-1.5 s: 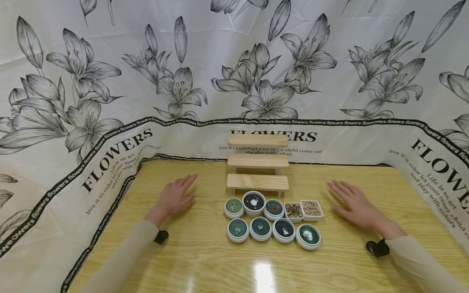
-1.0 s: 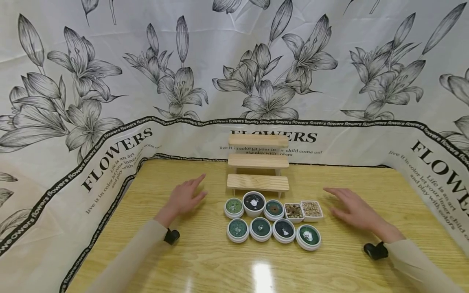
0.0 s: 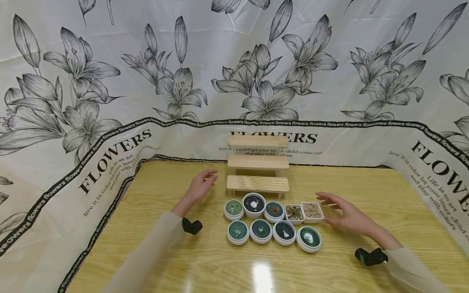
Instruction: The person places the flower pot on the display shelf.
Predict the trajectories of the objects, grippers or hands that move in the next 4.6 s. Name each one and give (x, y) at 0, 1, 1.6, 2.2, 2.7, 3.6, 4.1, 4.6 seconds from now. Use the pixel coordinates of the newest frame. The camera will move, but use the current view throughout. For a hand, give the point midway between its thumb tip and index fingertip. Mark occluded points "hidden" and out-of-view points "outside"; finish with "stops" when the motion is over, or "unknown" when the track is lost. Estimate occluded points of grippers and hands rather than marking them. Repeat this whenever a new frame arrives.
square white pot with light pebbles: (312, 212) (312, 212) (312, 212) (312, 212) (313, 213) (317, 209) (318, 202) (316, 190)
left hand: (224, 172) (233, 160) (236, 159) stops
right hand: (324, 206) (322, 208) (321, 210) (320, 211) (321, 212) (325, 209) (327, 201) (325, 189)

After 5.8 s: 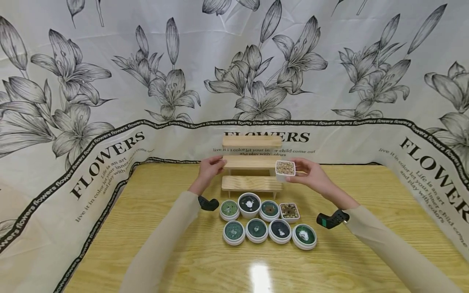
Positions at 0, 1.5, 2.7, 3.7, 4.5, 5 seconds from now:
square white pot with light pebbles: (285, 170) (258, 151) (241, 136) (235, 134) stops
right hand: (294, 169) (268, 149) (250, 134) (245, 131) stops

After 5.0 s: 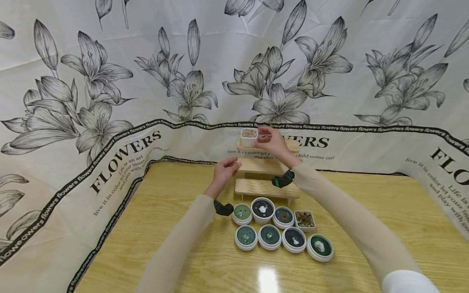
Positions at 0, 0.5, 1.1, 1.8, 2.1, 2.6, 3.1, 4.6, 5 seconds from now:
right hand: (263, 136) (268, 140) (275, 152) (281, 164) (287, 170) (300, 183) (308, 196) (332, 238) (331, 242)

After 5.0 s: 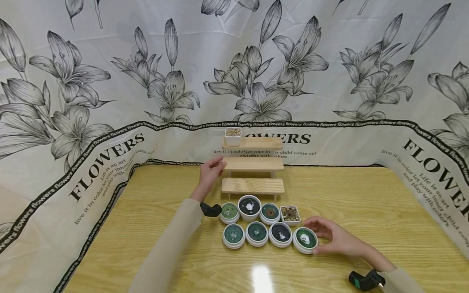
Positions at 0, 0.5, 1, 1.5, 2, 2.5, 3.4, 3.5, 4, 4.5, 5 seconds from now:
round white pot with green filling and white patch: (306, 240) (306, 240) (306, 241) (306, 241) (307, 241) (310, 236) (310, 223) (309, 221) (305, 214) (298, 208) (288, 199)
right hand: (315, 234) (311, 236) (311, 238) (311, 239) (311, 238) (314, 234) (315, 222) (314, 219) (310, 212) (304, 207) (293, 198)

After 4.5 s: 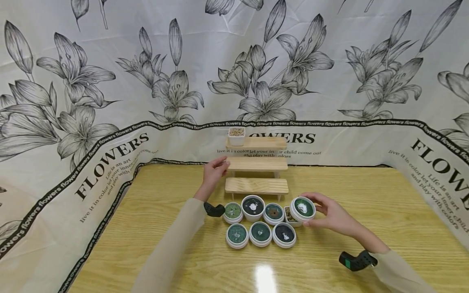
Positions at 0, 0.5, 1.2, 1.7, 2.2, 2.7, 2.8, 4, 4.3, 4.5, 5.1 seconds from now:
round white pot with green filling and white patch: (303, 209) (292, 200) (278, 186) (271, 179) (266, 173) (264, 166) (263, 163) (260, 145) (258, 143) (258, 141) (259, 138)
right hand: (308, 208) (297, 199) (284, 186) (276, 179) (272, 173) (269, 166) (269, 163) (265, 145) (264, 142) (263, 141) (264, 138)

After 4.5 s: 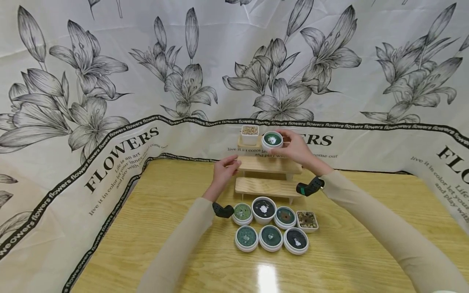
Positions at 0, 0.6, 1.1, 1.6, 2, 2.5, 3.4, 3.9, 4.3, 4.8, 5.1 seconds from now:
right hand: (278, 141) (279, 137) (279, 137) (280, 136) (281, 136) (281, 136) (285, 136) (288, 142) (293, 147) (295, 161) (299, 171)

